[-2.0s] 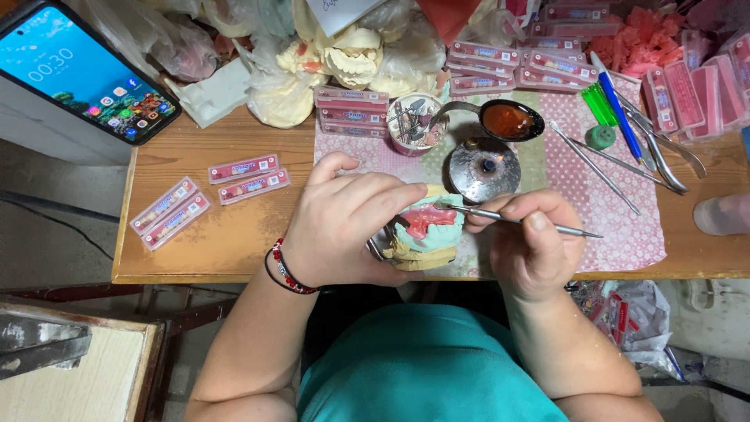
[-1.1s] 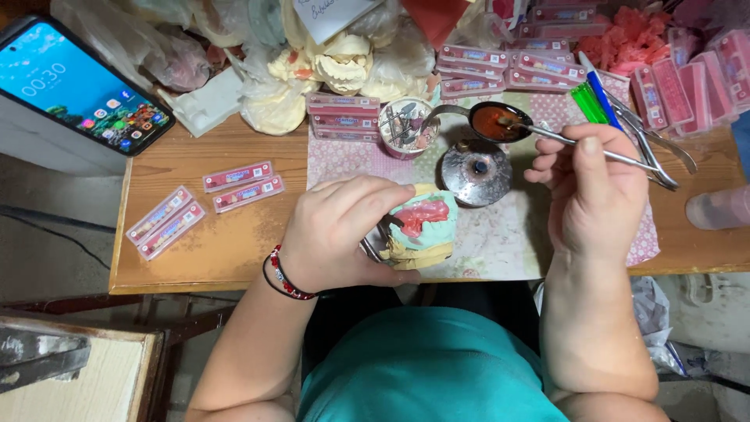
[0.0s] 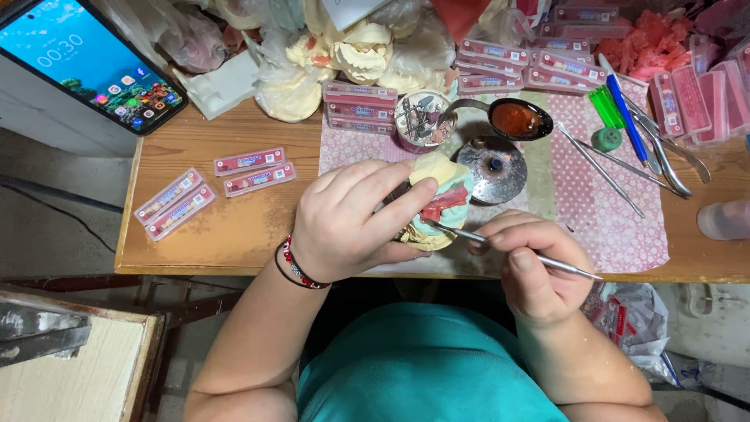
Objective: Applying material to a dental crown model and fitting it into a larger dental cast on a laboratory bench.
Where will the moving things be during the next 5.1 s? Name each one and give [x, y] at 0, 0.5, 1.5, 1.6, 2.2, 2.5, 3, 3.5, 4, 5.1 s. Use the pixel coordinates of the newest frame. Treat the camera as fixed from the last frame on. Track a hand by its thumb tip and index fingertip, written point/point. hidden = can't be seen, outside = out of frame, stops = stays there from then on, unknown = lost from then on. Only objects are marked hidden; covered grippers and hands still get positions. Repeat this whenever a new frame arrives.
mint and yellow dental cast on hinged articulator: [434, 205] [433, 207] [426, 204] [426, 204] [434, 208] [435, 209] [442, 210] [436, 211] [430, 212] [412, 210]
steel wax knife with pointed end: [516, 250] [529, 243] [483, 278] [492, 275] [587, 192] [623, 180] [560, 204] stops
long thin double-ended steel carver: [600, 170] [600, 170] [600, 170] [600, 170] [600, 170] [600, 170] [600, 170] [607, 171] [663, 189] [525, 294]
left hand: [427, 261]/[430, 184] [427, 264]/[428, 183] [441, 258]/[419, 173] [438, 260]/[418, 173] [441, 262]/[427, 184] [443, 263]/[427, 184] [445, 262]/[430, 184] [440, 266]/[428, 188] [439, 265]/[421, 191] [430, 262]/[409, 202]
right hand: [519, 255]/[497, 242] [534, 247]/[517, 238] [473, 291]/[464, 266] [488, 292]/[473, 266] [594, 179]/[579, 182] [625, 172]/[611, 168] [562, 206]/[554, 196] [624, 198]/[623, 183] [652, 214]/[644, 202] [454, 259]/[473, 268]

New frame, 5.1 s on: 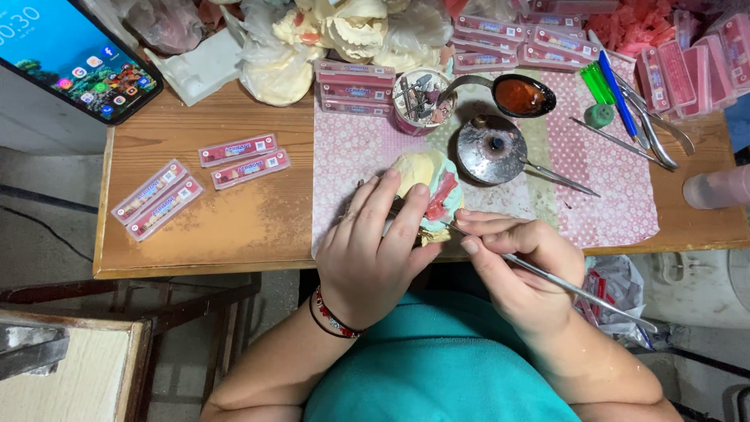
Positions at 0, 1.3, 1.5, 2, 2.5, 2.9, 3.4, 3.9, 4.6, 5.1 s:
long thin double-ended steel carver: [551, 277] [541, 271] [540, 269] [536, 237] [548, 230] [537, 221] [686, 115] [694, 66] [700, 73] [623, 199]
left hand: [447, 250]/[421, 189] [442, 241]/[414, 179] [441, 238]/[412, 176] [444, 233]/[411, 173] [441, 234]/[411, 175] [441, 236]/[410, 175] [443, 223]/[412, 178] [437, 220]/[409, 177] [437, 223]/[406, 179] [435, 240]/[402, 179]
right hand: [468, 245]/[490, 253] [464, 229]/[487, 246] [464, 227]/[488, 244] [469, 222]/[496, 224] [472, 219]/[501, 218] [482, 214]/[505, 211] [578, 101]/[615, 105] [591, 75]/[626, 76] [606, 75]/[633, 84] [539, 183]/[566, 184]

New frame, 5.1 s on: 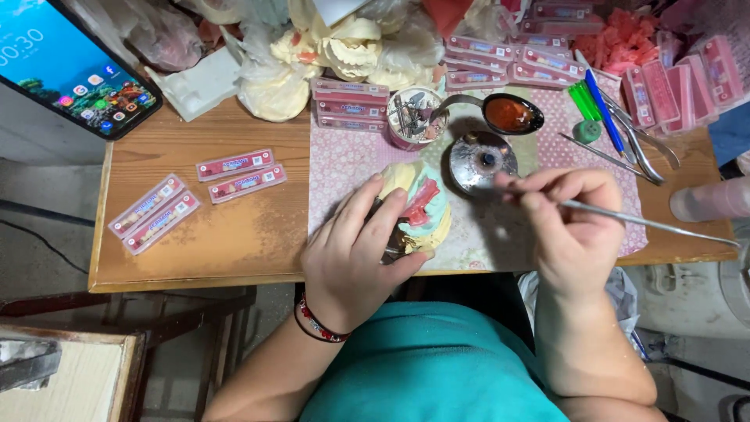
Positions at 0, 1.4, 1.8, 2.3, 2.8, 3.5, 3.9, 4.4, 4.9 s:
mint and yellow dental cast on hinged articulator: [416, 209] [330, 224] [119, 393] [250, 316] [388, 247] [408, 226] [426, 232] [425, 229] [418, 225]
long thin double-ended steel carver: [612, 213] [585, 173] stops
left hand: [432, 252]/[400, 193] [345, 274]/[254, 202] outside [282, 351]/[152, 340] [384, 287]/[347, 220] [397, 270]/[398, 189] [416, 270]/[406, 203] [421, 267]/[406, 190] [421, 261]/[406, 187]
right hand: [532, 197]/[557, 198] [530, 232]/[523, 212] [298, 331]/[313, 213] [415, 330]/[427, 257] [690, 292]/[696, 322] [417, 277]/[452, 186] [415, 286]/[478, 220] [426, 295]/[467, 217] [609, 203]/[606, 183]

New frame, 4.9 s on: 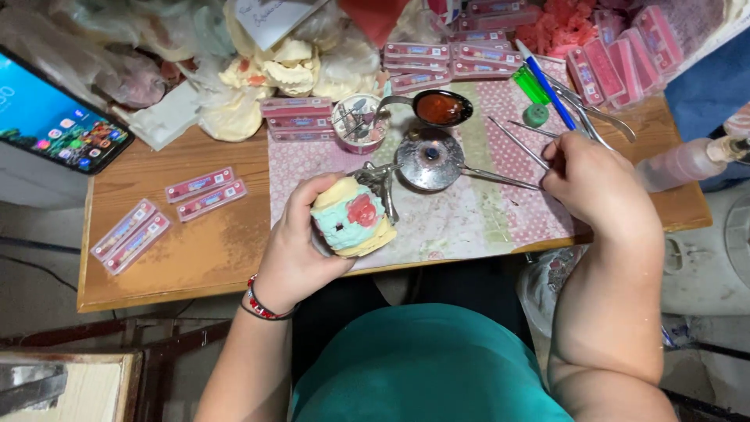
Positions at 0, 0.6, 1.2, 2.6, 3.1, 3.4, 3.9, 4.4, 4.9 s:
mint and yellow dental cast on hinged articulator: [352, 216] [351, 218] [349, 217] [346, 217] [355, 219] [353, 226] [353, 231] [336, 221] [340, 207]
long thin double-ended steel carver: [533, 155] [518, 192] [466, 209] [429, 274] [451, 249] [453, 225] [464, 239] [460, 258] [577, 160]
left hand: [362, 249]/[334, 181] [348, 257]/[334, 182] [348, 251]/[334, 180] [365, 249]/[335, 178] [374, 251]/[333, 188] [375, 251]/[334, 194] [368, 252]/[331, 196] [356, 261]/[299, 174] [367, 253]/[278, 164]
right hand: [555, 179]/[551, 160] [447, 201]/[466, 195] [396, 215]/[415, 209] [369, 247]/[382, 247] [404, 234]/[419, 233] [415, 221]/[431, 216] [426, 234]/[437, 227] [419, 250]/[433, 245] [570, 162]/[583, 166]

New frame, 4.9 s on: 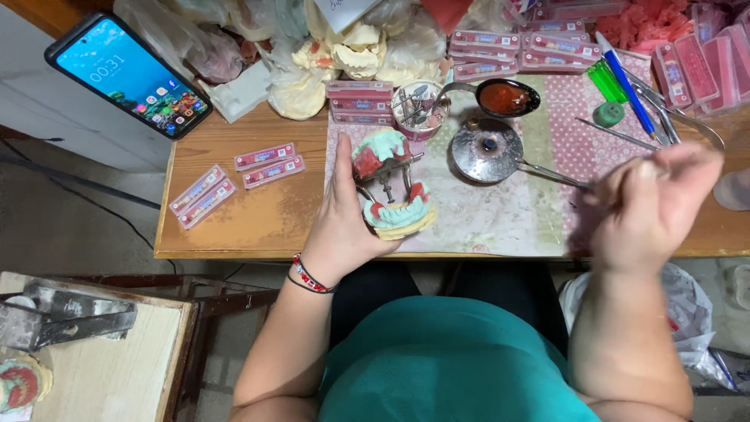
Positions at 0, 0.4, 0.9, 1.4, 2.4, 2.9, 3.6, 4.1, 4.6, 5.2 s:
mint and yellow dental cast on hinged articulator: [393, 185] [389, 183] [387, 185] [388, 185] [388, 185] [388, 185] [399, 186] [412, 192] [405, 202] [402, 202]
steel wax knife with pointed end: [558, 177] [558, 177] [551, 177] [552, 178] [553, 178] [558, 180] [546, 174] [544, 180] [524, 209] [474, 226]
long thin double-ended steel carver: [656, 158] [613, 148] stops
left hand: [413, 235]/[340, 138] [411, 232]/[329, 139] [412, 252]/[326, 141] [354, 205]/[303, 142] [360, 206]/[331, 154] [370, 183]/[358, 106] [400, 174]/[403, 118] [416, 173]/[429, 120] [408, 177]/[424, 132] [403, 180]/[422, 130]
right hand: [647, 161]/[662, 165] [639, 173]/[627, 155] [557, 180]/[550, 183] [538, 179]/[544, 174] [541, 178]/[546, 181] [569, 186]/[559, 188] [531, 167]/[526, 156] [539, 170]/[529, 160] [487, 200]/[496, 176] [413, 194]/[445, 205]

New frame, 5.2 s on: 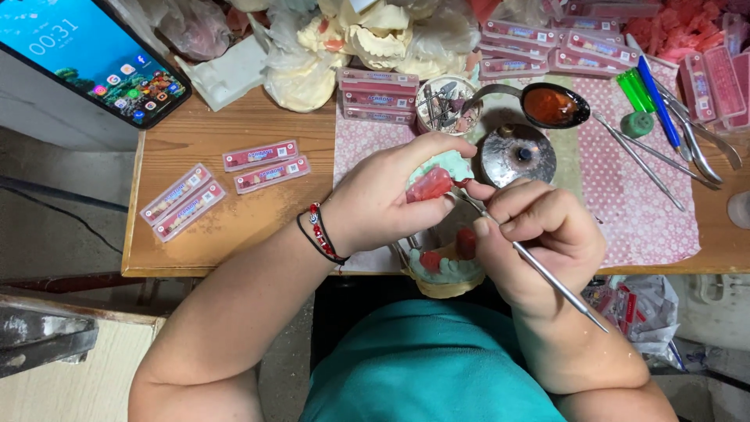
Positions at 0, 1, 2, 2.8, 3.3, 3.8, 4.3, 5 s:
steel wax knife with pointed end: [530, 259] [548, 246] [503, 256] [545, 264] [487, 210] [460, 202] [619, 169] [652, 114]
left hand: [448, 202]/[473, 144] [444, 204]/[467, 153] [436, 205]/[461, 158] [431, 207]/[460, 155] [453, 210]/[458, 145] [444, 211]/[442, 169] [432, 213]/[461, 168] [419, 215]/[452, 156]
right hand: [467, 224]/[507, 239] [481, 208]/[518, 236] [457, 219]/[493, 244] [506, 241]/[522, 230] [437, 196]/[473, 199] [427, 194]/[437, 186] [547, 124]/[630, 133] [596, 87]/[648, 94]

